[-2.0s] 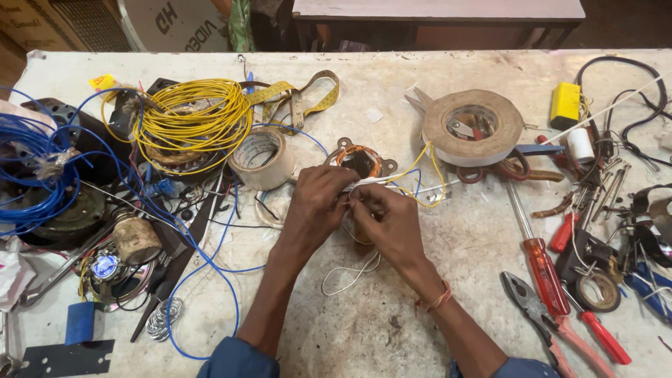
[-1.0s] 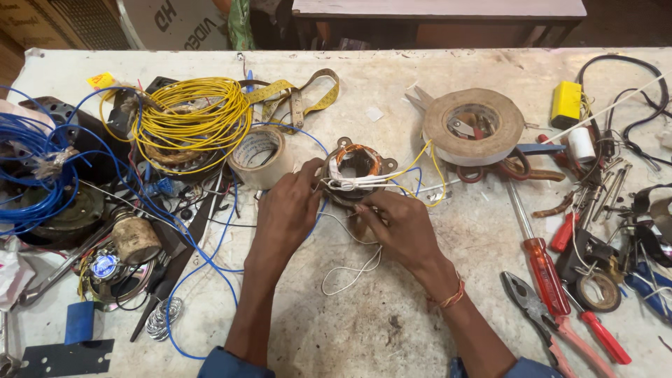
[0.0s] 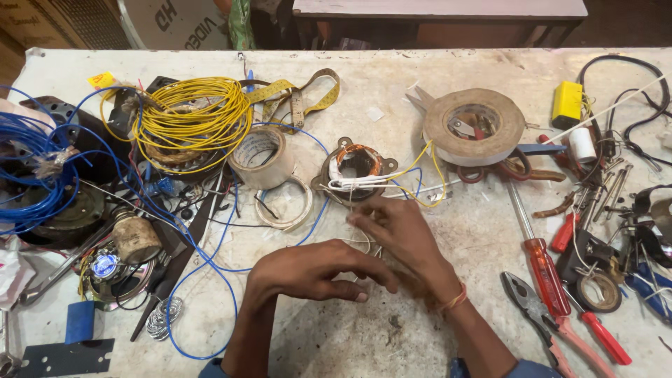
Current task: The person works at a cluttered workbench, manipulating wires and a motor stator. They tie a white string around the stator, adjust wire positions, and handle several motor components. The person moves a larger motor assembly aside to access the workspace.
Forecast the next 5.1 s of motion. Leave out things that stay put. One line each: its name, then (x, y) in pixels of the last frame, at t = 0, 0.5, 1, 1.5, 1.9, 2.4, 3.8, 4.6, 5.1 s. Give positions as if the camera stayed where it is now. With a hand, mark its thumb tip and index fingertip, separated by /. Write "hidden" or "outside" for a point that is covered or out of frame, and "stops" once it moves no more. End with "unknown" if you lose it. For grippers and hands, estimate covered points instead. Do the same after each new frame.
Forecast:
white string: (360, 244) (352, 259) (355, 259) (353, 259) (352, 259) (351, 260) (350, 263) (353, 245) (362, 256)
left hand: (365, 301)/(389, 286) (364, 195)/(364, 173) (358, 189)/(360, 183) (349, 188)/(365, 173) (354, 184)/(366, 173) (356, 185)/(366, 174) (329, 133)/(330, 130) (230, 79)/(263, 86) (369, 186)/(372, 182)
right hand: (353, 220)/(357, 213) (377, 208)/(376, 199) (394, 205)/(394, 203) (386, 213)/(390, 215) (385, 215)/(389, 220) (374, 212)/(378, 208) (365, 213)/(365, 204) (364, 208)/(361, 212) (365, 221)/(360, 199)

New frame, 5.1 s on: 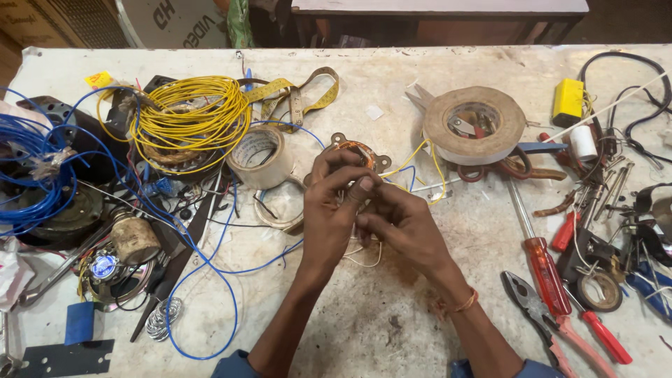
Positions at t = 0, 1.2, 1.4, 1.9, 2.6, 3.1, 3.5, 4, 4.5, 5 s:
white string: (362, 250) (336, 240) (316, 253) (332, 237) (380, 230) (385, 235) (395, 208) (395, 206) (421, 209) (408, 207)
left hand: (369, 180)/(371, 176) (328, 296)/(333, 296) (271, 306)/(277, 264) (293, 198)/(281, 190) (382, 284)/(402, 271) (365, 250)/(367, 237) (342, 204)/(332, 188) (361, 245)/(364, 231) (362, 232)/(367, 223) (357, 194)/(353, 194)
right hand: (365, 216)/(360, 194) (378, 208)/(366, 223) (383, 290)/(374, 312) (415, 304)/(398, 324) (415, 205)/(410, 237) (392, 187)/(383, 201) (426, 223)/(412, 238) (434, 224)/(420, 239) (465, 200)/(445, 215) (438, 208)/(428, 222)

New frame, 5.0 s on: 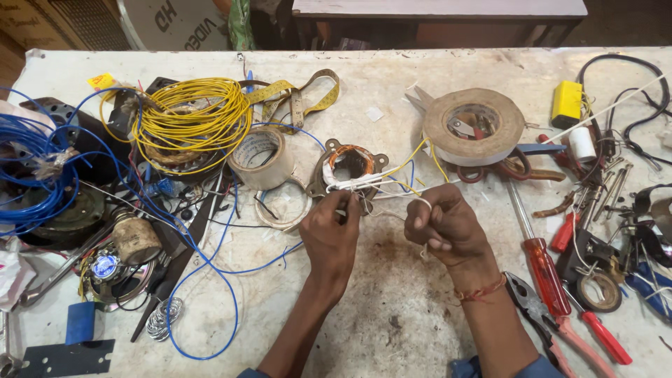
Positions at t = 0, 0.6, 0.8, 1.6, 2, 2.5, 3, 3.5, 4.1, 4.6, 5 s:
white string: (404, 210) (456, 219) (457, 220) (383, 211) (370, 214) (374, 211) (370, 221) (376, 240) (453, 236) (384, 255) (422, 225)
left hand: (354, 197)/(350, 197) (327, 203)/(321, 206) (347, 206)/(330, 199) (379, 250)/(381, 235) (361, 241)/(369, 221) (367, 239)/(362, 211) (369, 233)/(368, 226) (409, 315)/(401, 332) (450, 333)/(440, 320) (398, 266)/(399, 275) (456, 322)/(433, 315)
right hand: (434, 210)/(425, 225) (531, 251)/(514, 272) (531, 256)/(513, 277) (394, 195)/(403, 177) (387, 203)/(384, 187) (394, 207)/(400, 197) (376, 230)/(374, 221) (401, 208)/(400, 237) (509, 225)/(478, 157) (396, 249)/(389, 255) (406, 197)/(396, 217)

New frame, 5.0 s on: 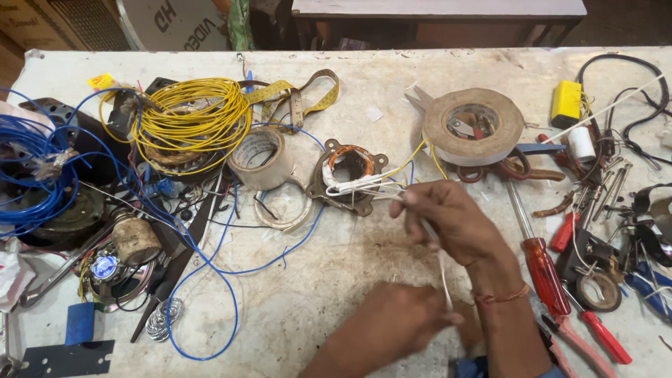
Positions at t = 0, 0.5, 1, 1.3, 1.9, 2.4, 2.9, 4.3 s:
white string: (420, 226) (388, 248) (409, 212) (430, 185) (414, 257) (445, 263) stops
left hand: (454, 322)/(431, 316) (364, 220)/(382, 239) (343, 198)/(337, 197) (354, 197)/(353, 177) (344, 199)/(354, 180) (340, 190)/(349, 173) (337, 191)/(349, 174) (333, 188)/(349, 177)
right hand: (404, 198)/(394, 218) (406, 268)/(392, 278) (435, 201)/(420, 230) (523, 178)/(494, 207) (424, 231)/(430, 203) (359, 212)/(359, 205) (355, 208)/(360, 207) (373, 216)/(371, 230)

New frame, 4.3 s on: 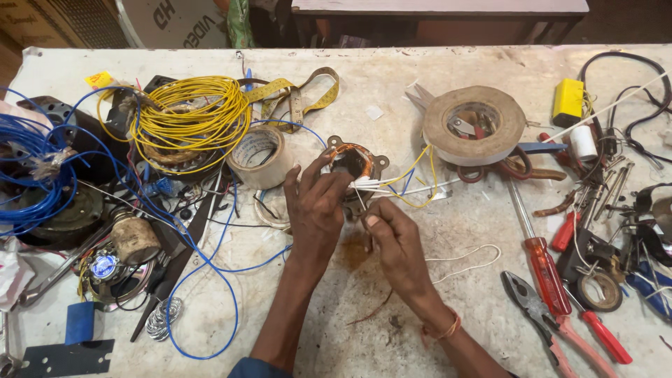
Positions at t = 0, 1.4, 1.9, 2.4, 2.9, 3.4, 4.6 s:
white string: (446, 260) (413, 242) (411, 239) (407, 229) (379, 239) (415, 237) (446, 232)
left hand: (333, 187)/(349, 177) (360, 193)/(361, 169) (363, 189)/(363, 175) (357, 184)/(351, 156) (345, 190)/(354, 171) (346, 193)/(354, 182) (344, 200)/(345, 188)
right hand: (373, 216)/(371, 229) (324, 121)/(331, 133) (325, 104)/(330, 112) (334, 86)/(339, 106) (389, 236)/(393, 230) (449, 226)/(459, 218) (395, 189)/(386, 186)

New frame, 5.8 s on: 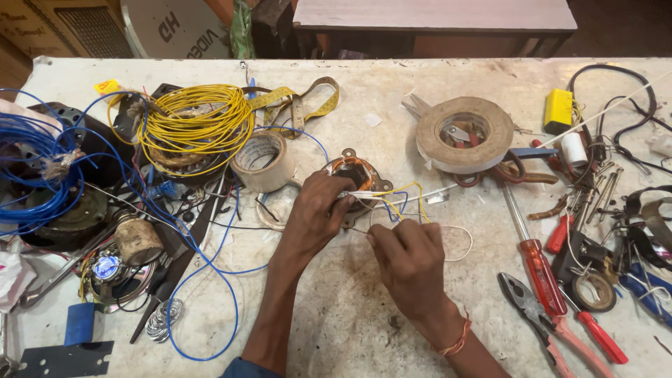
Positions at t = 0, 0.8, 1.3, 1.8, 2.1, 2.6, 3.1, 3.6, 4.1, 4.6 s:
thin twisted copper wire needle: (363, 232) (368, 212) (362, 204) (361, 207) (364, 208) (368, 211) (369, 209) hidden hidden hidden
right hand: (370, 237)/(375, 228) (367, 228)/(376, 227) (370, 219)/(371, 208) (368, 230)/(364, 215) (373, 207)/(370, 197) (381, 226)/(373, 211) (382, 225)/(374, 210) (372, 228)/(367, 203) (363, 218)/(365, 213) (356, 168)/(361, 167)

